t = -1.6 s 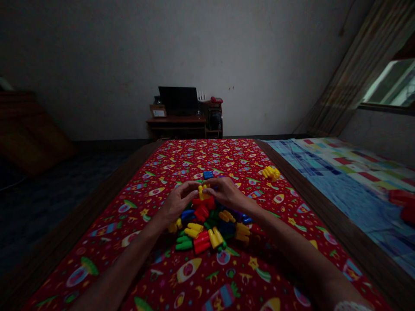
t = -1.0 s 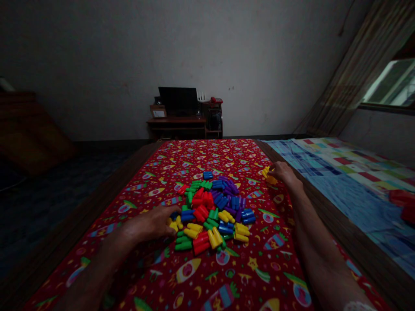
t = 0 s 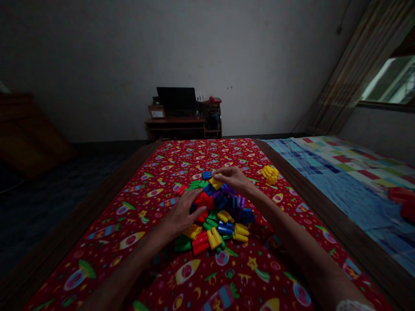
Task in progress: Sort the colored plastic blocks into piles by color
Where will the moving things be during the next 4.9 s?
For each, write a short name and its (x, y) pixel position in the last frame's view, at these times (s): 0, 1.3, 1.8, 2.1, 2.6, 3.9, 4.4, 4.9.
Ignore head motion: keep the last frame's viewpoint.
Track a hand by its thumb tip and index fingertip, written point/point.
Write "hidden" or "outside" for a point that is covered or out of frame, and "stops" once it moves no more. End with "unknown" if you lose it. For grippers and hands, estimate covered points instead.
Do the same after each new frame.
yellow plastic block: (215, 182) (271, 176) hidden hidden hidden hidden hidden hidden
yellow plastic block: (224, 216) (224, 216) (224, 216) (224, 216) (225, 193) hidden hidden hidden
yellow plastic block: (193, 232) (193, 232) (193, 232) (193, 232) (193, 232) hidden (224, 176) (273, 169)
left hand: (204, 206)/(205, 193) (172, 191)/(176, 187) (170, 193)/(175, 189) (173, 194)/(180, 192) stops
right hand: (212, 176)/(210, 180) (271, 164)/(269, 164) (212, 193)/(208, 186) (221, 202)/(223, 201) (226, 196)/(224, 190) (191, 235)/(191, 230) (227, 173)/(223, 171) (274, 163)/(272, 163)

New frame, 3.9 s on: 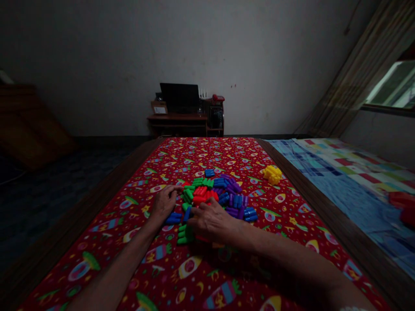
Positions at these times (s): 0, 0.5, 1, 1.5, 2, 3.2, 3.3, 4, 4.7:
yellow plastic block: hidden (228, 174) (275, 170) hidden hidden hidden hidden hidden hidden
yellow plastic block: (245, 232) (245, 232) (245, 232) (245, 232) (244, 234) (278, 178) (278, 178) hidden hidden
yellow plastic block: (217, 237) (217, 237) (217, 237) (217, 237) (217, 237) (217, 237) (217, 237) (210, 229) (277, 175)
right hand: (194, 231)/(194, 226) (230, 171)/(226, 170) (277, 163)/(275, 164) (248, 162)/(246, 167) (251, 239)/(242, 228) (285, 178)/(284, 176) (286, 175)/(283, 175) (214, 238)/(202, 234) (283, 176)/(276, 166)

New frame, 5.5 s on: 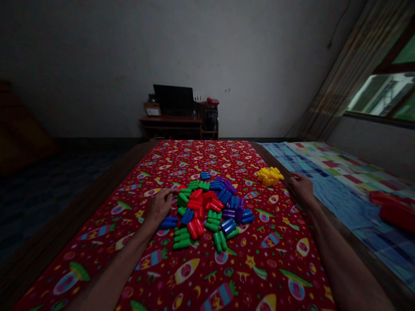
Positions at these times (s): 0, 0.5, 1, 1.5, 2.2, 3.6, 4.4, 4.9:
right hand: (291, 178)/(290, 173) (273, 170)/(272, 169) (272, 168)/(270, 168) (277, 169)/(276, 172) (271, 167)/(269, 168) (277, 170)/(273, 171) (276, 161)/(272, 168) unknown

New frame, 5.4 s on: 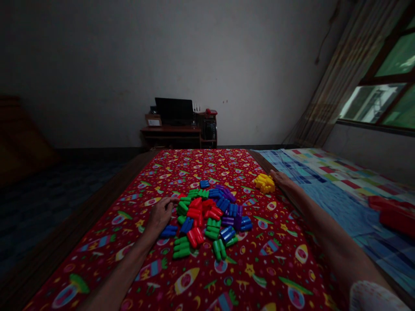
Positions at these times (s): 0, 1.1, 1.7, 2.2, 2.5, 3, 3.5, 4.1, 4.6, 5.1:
blue plastic block: (204, 184) (204, 184) (209, 187) (213, 190) (216, 192) (238, 184) stops
blue plastic block: hidden hidden hidden hidden (197, 203) (197, 203) (217, 181) (230, 184) stops
blue plastic block: hidden hidden hidden hidden (215, 210) (215, 210) (215, 210) (214, 212) (212, 213) (224, 200)
left hand: (173, 203)/(179, 203) (170, 198)/(171, 189) (174, 199)/(180, 192) (178, 202)/(186, 202) stops

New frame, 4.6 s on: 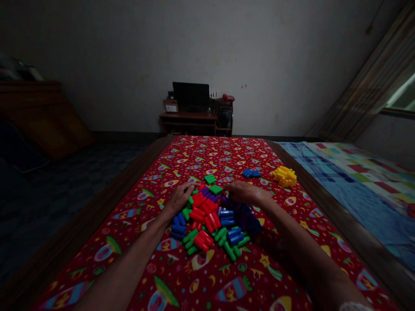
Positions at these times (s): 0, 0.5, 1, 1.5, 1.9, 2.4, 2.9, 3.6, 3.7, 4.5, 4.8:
blue plastic block: (227, 200) (239, 189) (247, 182) (255, 176) (256, 178) hidden hidden hidden hidden hidden hidden
blue plastic block: (226, 214) (226, 214) (226, 214) (226, 214) (224, 214) (233, 180) (252, 175) hidden hidden hidden hidden
blue plastic block: (178, 232) (178, 232) (178, 232) (178, 232) (178, 232) (178, 232) (178, 232) (178, 232) (178, 232) (186, 207) (189, 198)
left hand: (196, 186)/(201, 188) (196, 186)/(201, 188) (196, 186)/(201, 188) (196, 186)/(200, 188) (196, 186)/(201, 188) (196, 186)/(201, 188) (195, 186)/(200, 189) (187, 181)/(193, 182) (187, 182)/(192, 182) (186, 181)/(188, 179) (186, 181)/(188, 179)
right hand: (233, 198)/(223, 193) (240, 180)/(233, 179) (234, 201)/(232, 199) (252, 171)/(253, 168) (225, 218)/(223, 214) (235, 178)/(232, 178) (255, 163)/(251, 163) (201, 217)/(202, 214) (200, 215)/(200, 212) (180, 237)/(173, 232) (193, 209)/(183, 202)

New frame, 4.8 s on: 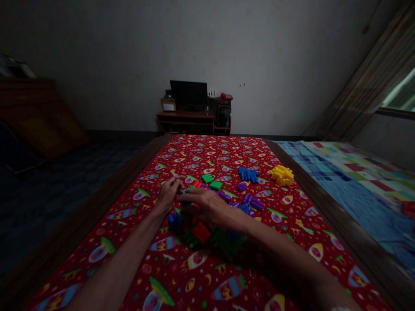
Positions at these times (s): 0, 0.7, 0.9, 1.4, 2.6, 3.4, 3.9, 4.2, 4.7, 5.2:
blue plastic block: (174, 220) (174, 220) (174, 220) (174, 220) (174, 220) (174, 220) (172, 219) (196, 191) (251, 173) hidden
blue plastic block: (252, 227) (252, 227) (252, 227) (252, 227) (255, 214) (247, 173) hidden hidden hidden hidden
blue plastic block: (244, 208) (244, 208) (245, 209) (255, 178) (253, 178) hidden hidden hidden hidden hidden
right hand: (189, 209)/(179, 202) (247, 169)/(243, 171) (249, 202)/(242, 203) (253, 179)/(250, 174) (260, 221)/(250, 206) (246, 169)/(246, 165) (173, 235)/(172, 232) (207, 198)/(191, 187) (251, 172)/(250, 174) (227, 249)/(224, 241)

